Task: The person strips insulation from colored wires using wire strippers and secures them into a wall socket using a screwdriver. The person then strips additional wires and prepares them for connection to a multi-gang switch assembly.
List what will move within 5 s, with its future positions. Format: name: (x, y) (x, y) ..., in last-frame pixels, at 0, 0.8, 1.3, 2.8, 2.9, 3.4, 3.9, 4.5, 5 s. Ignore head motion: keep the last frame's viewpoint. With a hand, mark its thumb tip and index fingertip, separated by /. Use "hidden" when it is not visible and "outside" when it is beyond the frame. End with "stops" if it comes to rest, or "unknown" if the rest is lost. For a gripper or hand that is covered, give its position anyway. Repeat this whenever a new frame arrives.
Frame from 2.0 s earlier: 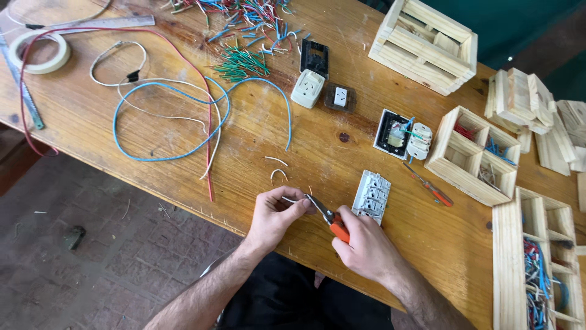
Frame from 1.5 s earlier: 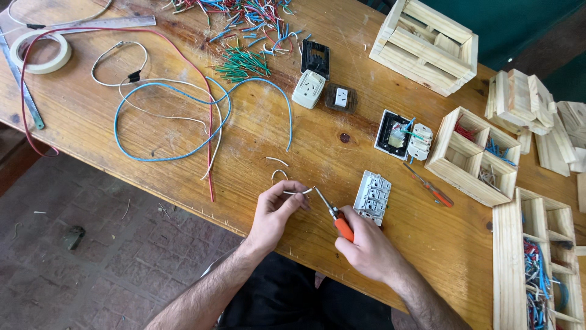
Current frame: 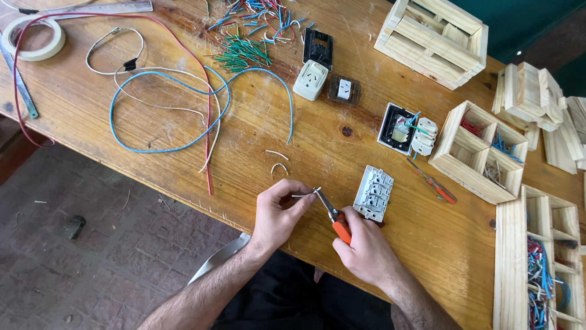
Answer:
orange-handled cutters: (336, 219) (332, 227) (336, 226) (342, 230) stops
short white wire piece: (306, 194) (306, 202) (309, 202) (312, 214) (313, 217) (313, 213) (316, 211) stops
left hand: (316, 196)/(309, 195) (305, 198)/(306, 213) (316, 203)/(309, 203) (315, 211)/(321, 223) (312, 212)/(319, 226) (318, 211)/(315, 216) (324, 219)/(318, 216) (312, 213)/(312, 220) (319, 211)/(315, 216)
right hand: (340, 237)/(342, 230) (335, 241)/(336, 222) (341, 243)/(340, 221) (349, 249)/(347, 234) stops

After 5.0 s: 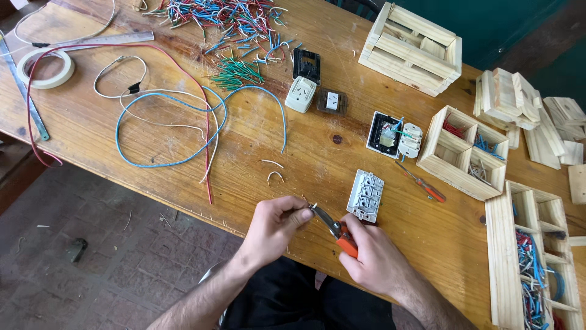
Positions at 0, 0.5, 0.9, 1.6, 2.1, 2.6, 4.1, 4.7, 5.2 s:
orange-handled cutters: (339, 233) (341, 231) (338, 232) (350, 244) (346, 240) (344, 240) (331, 217) (337, 217) (337, 232)
short white wire piece: (309, 211) (312, 209) (311, 213) (318, 223) (315, 218) (314, 216) (279, 181) (284, 197) (292, 200)
left hand: (313, 213)/(309, 219) (318, 214)/(311, 211) (313, 212)/(310, 216) (319, 225)/(317, 233) (317, 219)/(321, 225) (313, 219)/(325, 221) (280, 187)/(289, 179) (284, 188)/(283, 185) (290, 194)/(286, 195)
right hand: (345, 251)/(343, 238) (348, 250)/(343, 234) (343, 249)/(343, 234) (354, 265)/(352, 257) (353, 261)/(349, 247) (347, 262)/(348, 254) (334, 235)/(346, 210) (344, 239)/(357, 201) (338, 255)/(354, 204)

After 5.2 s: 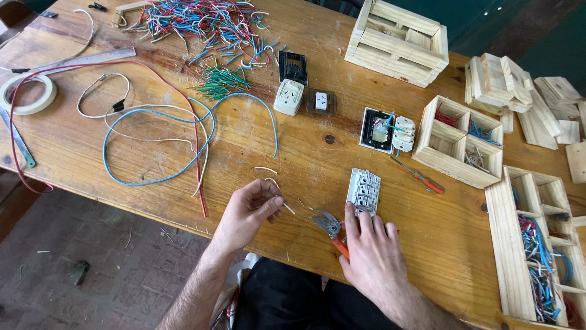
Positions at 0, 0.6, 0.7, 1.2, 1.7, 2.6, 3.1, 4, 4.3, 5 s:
orange-handled cutters: (335, 234) (332, 228) (332, 228) (331, 228) (326, 234) (325, 239) (327, 234) (324, 237) (327, 234) (329, 232)
short white wire piece: (286, 205) (299, 202) (298, 201) (298, 203) (292, 212) (293, 216) (294, 212) (297, 212) (297, 210) (297, 219)
left hand: (283, 200)/(279, 201) (294, 207)/(288, 205) (293, 205)/(286, 203) (298, 209)/(292, 206) (304, 215)/(301, 210) (303, 217)/(301, 215) (303, 213)/(297, 204) (298, 211)/(298, 221) (306, 214)/(295, 204) (303, 221)/(302, 221)
right hand: (339, 257)/(350, 204) (334, 250)/(332, 237) (332, 250)/(331, 237) (334, 250)/(329, 233) (330, 255)/(322, 233) (329, 259)/(322, 230) (330, 256)/(329, 246) (329, 259)/(325, 245) (331, 256)/(326, 241) (337, 250)/(331, 233)

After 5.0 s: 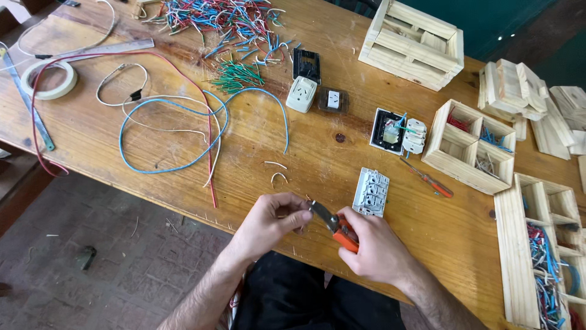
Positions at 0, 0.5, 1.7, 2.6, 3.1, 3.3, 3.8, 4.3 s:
orange-handled cutters: (337, 228) (336, 227) (337, 235) (341, 237) (343, 238) (340, 236) (410, 192) (343, 225)
short white wire piece: (307, 214) (307, 206) (305, 223) (310, 217) (312, 213) (309, 211) (311, 225) hidden
left hand: (312, 216)/(311, 216) (308, 205)/(308, 204) (312, 213)/(313, 222) (313, 215)/(314, 222) (312, 217)/(316, 218) (309, 214)/(316, 213) (311, 230)/(326, 202) (293, 193)/(297, 185)
right hand: (344, 246)/(339, 230) (340, 246)/(338, 227) (341, 256)/(336, 237) (346, 262)/(341, 246) (344, 262)/(342, 251) (340, 261)/(335, 251) (384, 213)/(385, 207) (346, 247)/(348, 238)

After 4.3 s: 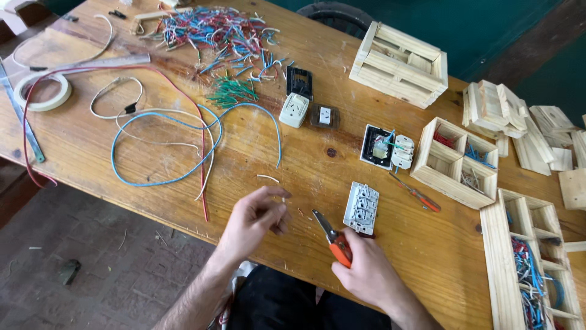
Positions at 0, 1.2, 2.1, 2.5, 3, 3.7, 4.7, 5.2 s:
orange-handled cutters: (334, 239) (408, 236) (403, 237) (402, 235) (395, 250) (393, 236) (406, 230) (417, 230)
short white wire piece: hidden hidden hidden hidden (284, 205) (284, 205) (284, 205) (307, 208)
left hand: (284, 208)/(289, 199) (292, 203)/(291, 196) (316, 218)/(310, 217) (336, 214)/(333, 213) (489, 231)/(484, 227) (534, 244)/(545, 242) (271, 212)/(275, 198) (301, 213)/(296, 209)
right hand: (337, 262)/(339, 252) (404, 249)/(426, 229) (404, 250)/(425, 229) (405, 249)/(425, 228) (405, 253)/(424, 234) (405, 250)/(412, 238) (402, 242)/(423, 222) (410, 232)/(426, 211)

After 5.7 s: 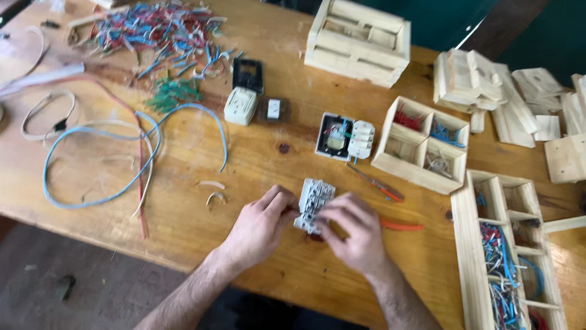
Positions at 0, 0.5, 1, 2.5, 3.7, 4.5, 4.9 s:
short white wire piece: (269, 222) (294, 228) (322, 235) hidden (317, 221) (311, 221) (307, 218)
left hand: (295, 212)/(293, 209) (300, 216)/(295, 215) (308, 239)/(304, 234) (313, 236)/(306, 237) (303, 227)/(300, 225) (298, 223)/(296, 219) (294, 219)/(294, 217)
right hand: (312, 221)/(318, 215) (317, 226)/(317, 218) (324, 237)/(327, 240) (313, 232)/(325, 239) (318, 225)/(324, 220) (316, 225)/(323, 222) (313, 224)/(321, 226)

